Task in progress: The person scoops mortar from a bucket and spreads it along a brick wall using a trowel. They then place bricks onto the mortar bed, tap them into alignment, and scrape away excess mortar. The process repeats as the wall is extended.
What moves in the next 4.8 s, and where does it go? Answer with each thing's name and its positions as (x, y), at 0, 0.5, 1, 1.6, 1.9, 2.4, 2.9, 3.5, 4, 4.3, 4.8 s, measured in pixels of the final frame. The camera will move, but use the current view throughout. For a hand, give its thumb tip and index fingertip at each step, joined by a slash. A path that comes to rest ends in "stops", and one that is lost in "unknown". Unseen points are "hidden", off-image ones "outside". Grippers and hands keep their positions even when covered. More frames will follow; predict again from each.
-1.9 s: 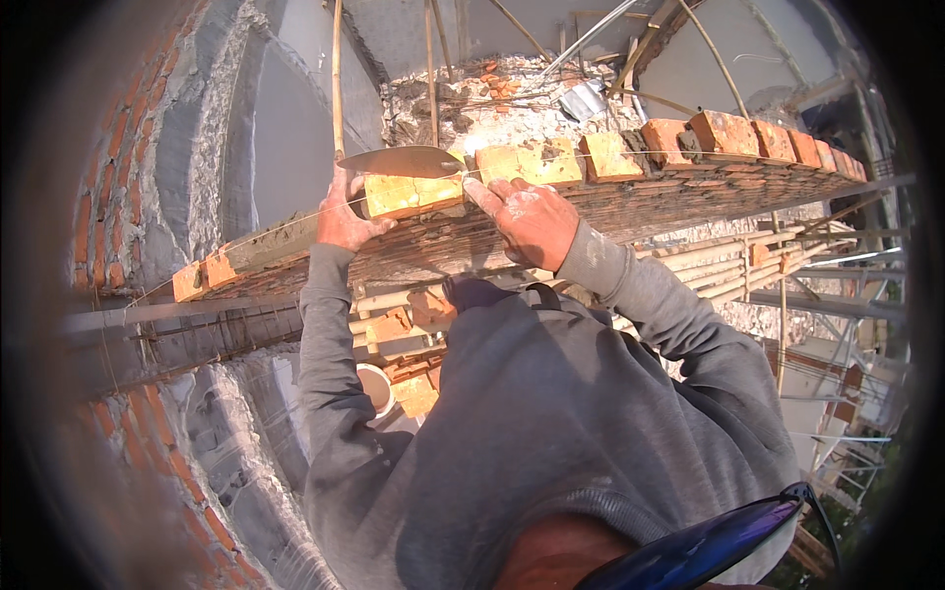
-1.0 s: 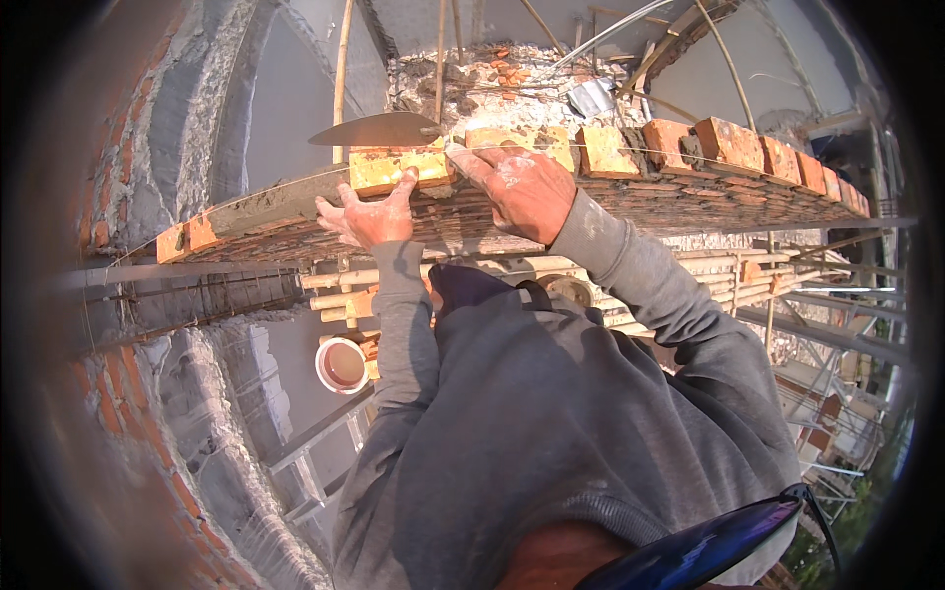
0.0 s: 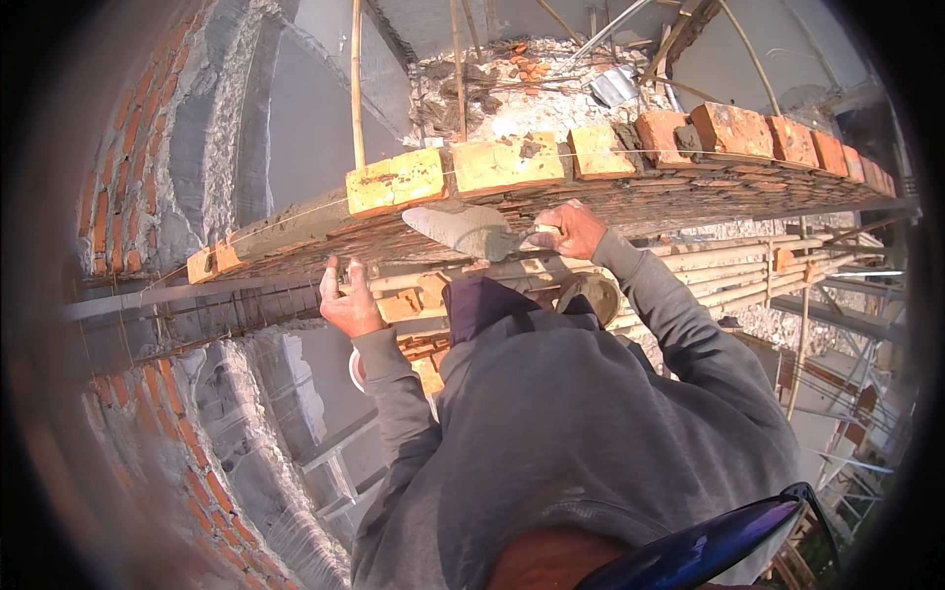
steel trowel with wooden handle: (470, 233) (616, 280) (658, 364) (551, 122) (527, 128) (414, 135) (416, 105) (653, 322) (653, 297) (570, 257) (441, 179)
mortar-speckled orange brick: (396, 183) (396, 184) (399, 188) (398, 192) (396, 192) (394, 184) (387, 179) (421, 184) stops
left hand: (353, 261)/(333, 256) (379, 203)/(325, 201) (397, 213)/(357, 197) (400, 224)/(357, 208) (403, 223)/(358, 209) (409, 220)/(358, 195) (403, 219)/(362, 173) (412, 216)/(409, 157) (411, 207)/(418, 158) (409, 214)/(423, 162) (417, 215)/(427, 159)
right hand: (532, 243)/(540, 232) (645, 328)/(651, 315) (695, 407)/(704, 396) (608, 102)/(599, 95) (586, 113)/(576, 105) (468, 110)/(462, 101) (488, 86)/(505, 78) (646, 379)/(660, 381) (629, 348)/(643, 348) (589, 320)/(583, 317) (473, 241)/(467, 260)

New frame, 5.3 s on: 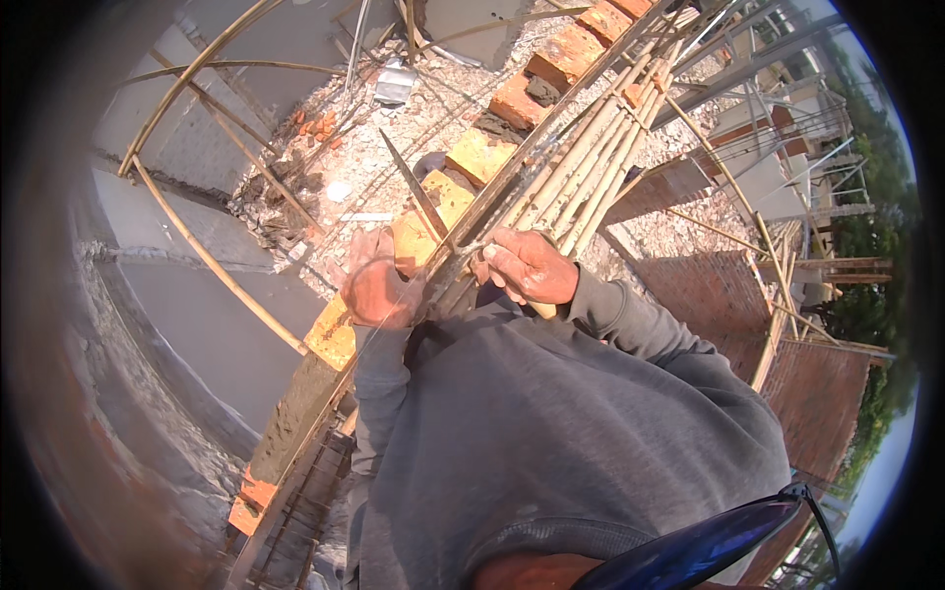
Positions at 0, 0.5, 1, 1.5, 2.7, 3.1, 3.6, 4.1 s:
steel trowel with wooden handle: (425, 206) (433, 200) (376, 196) (293, 167) hidden (308, 124) (321, 171) (407, 132)
light orange brick: hidden hidden hidden hidden (510, 356) (489, 380) (329, 459) (273, 437)
left hand: (417, 268)/(390, 236) (426, 277)/(386, 237) (371, 252)/(322, 247) (501, 374)/(494, 379) (488, 357)/(513, 360) (481, 394)/(481, 384) (358, 464)/(308, 467) (296, 450)/(263, 418)
right hand: (489, 254)/(495, 275) (503, 247)/(511, 243) (457, 222)/(458, 215) (368, 176)/(382, 169) (345, 82)/(347, 77) (374, 137)/(390, 135) (388, 211)/(396, 206) (448, 189)/(458, 189)

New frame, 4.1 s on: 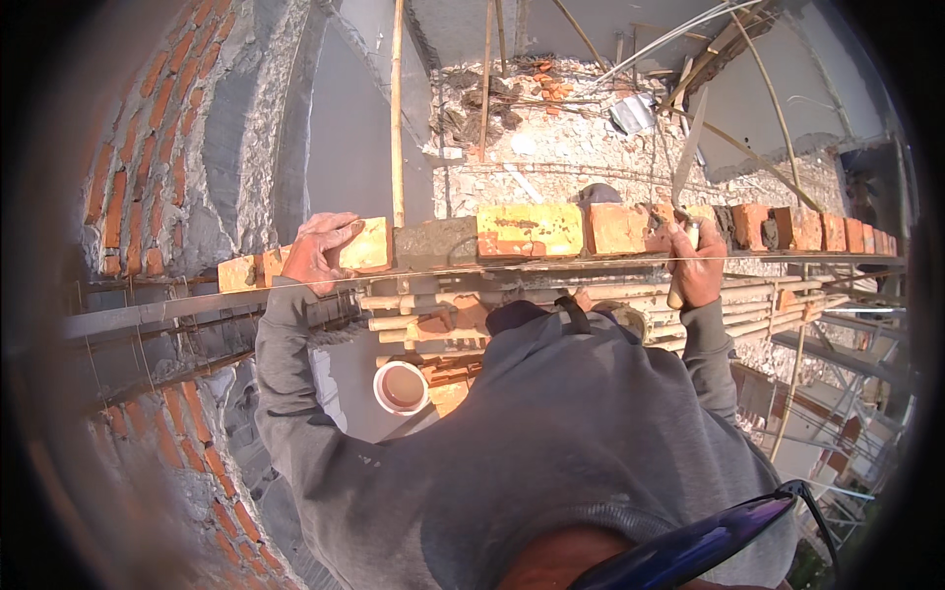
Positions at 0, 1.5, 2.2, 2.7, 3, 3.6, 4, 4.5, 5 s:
steel trowel with wooden handle: (685, 165) (536, 201) (423, 221) (411, 273) (417, 383) (444, 115) (460, 167) (479, 217) (400, 189)
light orange brick: (351, 245) (408, 240) stops
left hand: (356, 273)/(363, 224) (391, 277)/(378, 209) (402, 271)/(379, 210) (397, 272)/(375, 213) (401, 273)/(365, 214) (500, 251)/(454, 277) (497, 253)/(452, 282) (500, 255)/(454, 278) (407, 257)/(381, 278)
right hand: (672, 226)/(676, 233) (578, 257)/(572, 264) (477, 265)/(477, 285) (455, 304)/(471, 324) (496, 375)/(539, 391) (525, 135)/(524, 137) (543, 164)/(531, 153) (571, 194)/(553, 188) (512, 175)/(471, 158)

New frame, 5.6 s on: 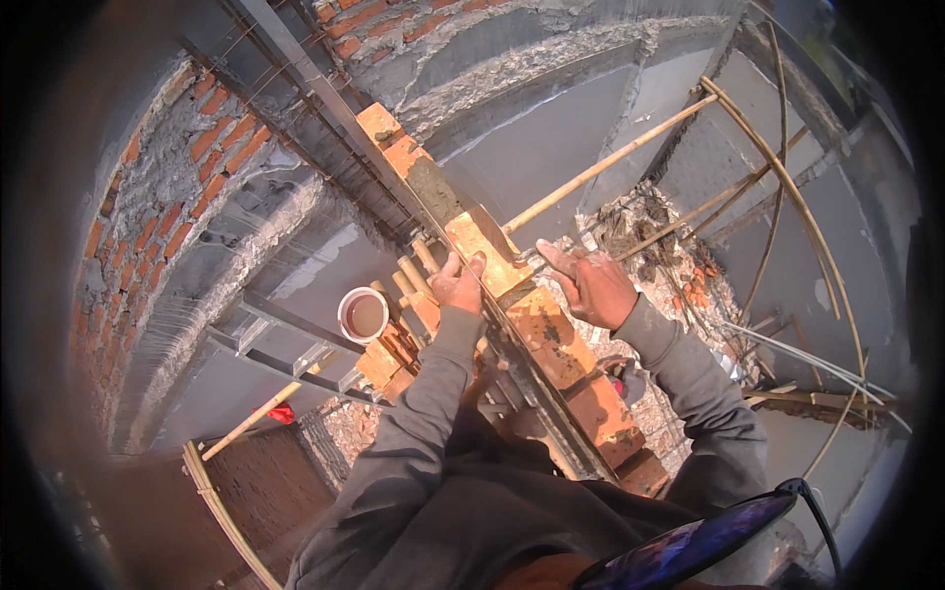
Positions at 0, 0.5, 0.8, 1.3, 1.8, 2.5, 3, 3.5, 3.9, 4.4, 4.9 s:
steel trowel with wooden handle: (502, 248) (507, 164) (506, 141) (480, 160) (462, 144) (473, 151) (460, 160) (457, 150) (364, 49) (446, 253) (448, 279)
left hand: (479, 255)/(454, 249) (488, 267)/(469, 257) (430, 349)/(432, 344) (403, 465)/(403, 465) (399, 428)/(395, 425) (420, 443)/(420, 441) (420, 440)/(421, 440) (426, 437)/(427, 438) (420, 416)/(420, 413) (442, 467)/(441, 466) (443, 478)/(444, 478)
right hand: (561, 269)/(546, 237) (569, 238)/(566, 210) (556, 194)/(564, 200) (533, 150)/(529, 137) (512, 140)/(515, 127) (520, 142)/(529, 127) (505, 132)/(507, 128) (504, 152)/(523, 162) (351, 86)/(367, 92) (429, 301)/(439, 308) (431, 315)/(437, 324)

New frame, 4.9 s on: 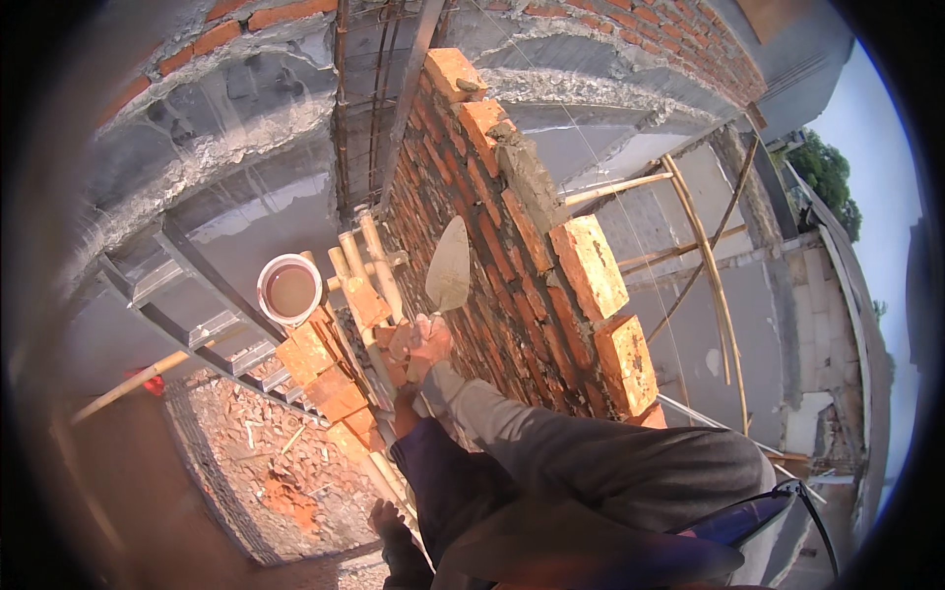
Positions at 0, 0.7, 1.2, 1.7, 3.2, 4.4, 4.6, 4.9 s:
steel trowel with wooden handle: (447, 274) (466, 382) (469, 387) (420, 338) (454, 353) (524, 278) (520, 278) (535, 273)
reddish-brown brick: hidden (339, 391) (338, 395) (362, 345) (523, 163) (563, 169) stops
left hand: (384, 503)/(382, 501) (339, 408)/(314, 387) (343, 391)/(328, 385) (373, 362)/(348, 354) (483, 157)/(482, 161) (704, 373)/(746, 334) (818, 482)/(848, 463) (771, 500)/(816, 472)
right hand: (417, 312)/(419, 324) (471, 412)/(478, 417) (471, 419)/(476, 423) (428, 369)/(438, 374) (467, 394)/(471, 392) (562, 365)/(562, 360) (559, 362)/(560, 352) (571, 363)/(573, 348)

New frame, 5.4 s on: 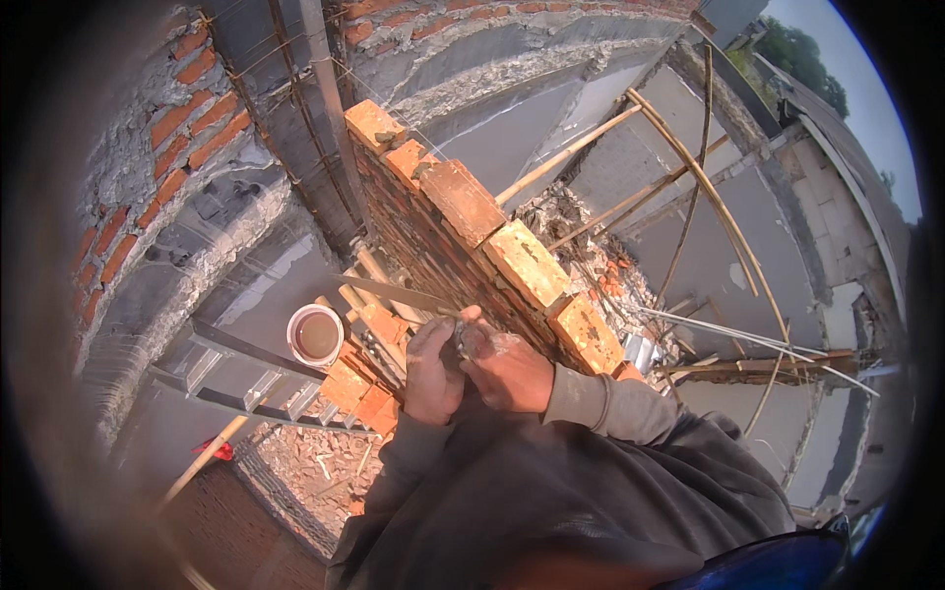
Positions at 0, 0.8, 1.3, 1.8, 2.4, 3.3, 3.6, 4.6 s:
steel trowel with wooden handle: (416, 301) (349, 415) (374, 472) (373, 443) (361, 436) (571, 108) (528, 146) (495, 185)
reddish-brown brick: (462, 202) (467, 198) (466, 196) (453, 187) (456, 192) (469, 193) (453, 194) (440, 198)
left hand: (461, 344)/(464, 322) (348, 414)/(353, 411) (374, 472)/(378, 468) (378, 444)/(380, 439) (362, 435)/(367, 429) (419, 190)/(396, 175) (449, 203)/(407, 161) (438, 205)/(409, 183)
right hand: (468, 377)/(467, 361) (458, 216)/(456, 156) (466, 215)/(445, 168) (453, 205)/(434, 162) (450, 213)/(441, 167) (602, 248)/(593, 205) (575, 222)/(562, 214) (537, 230)/(530, 202)

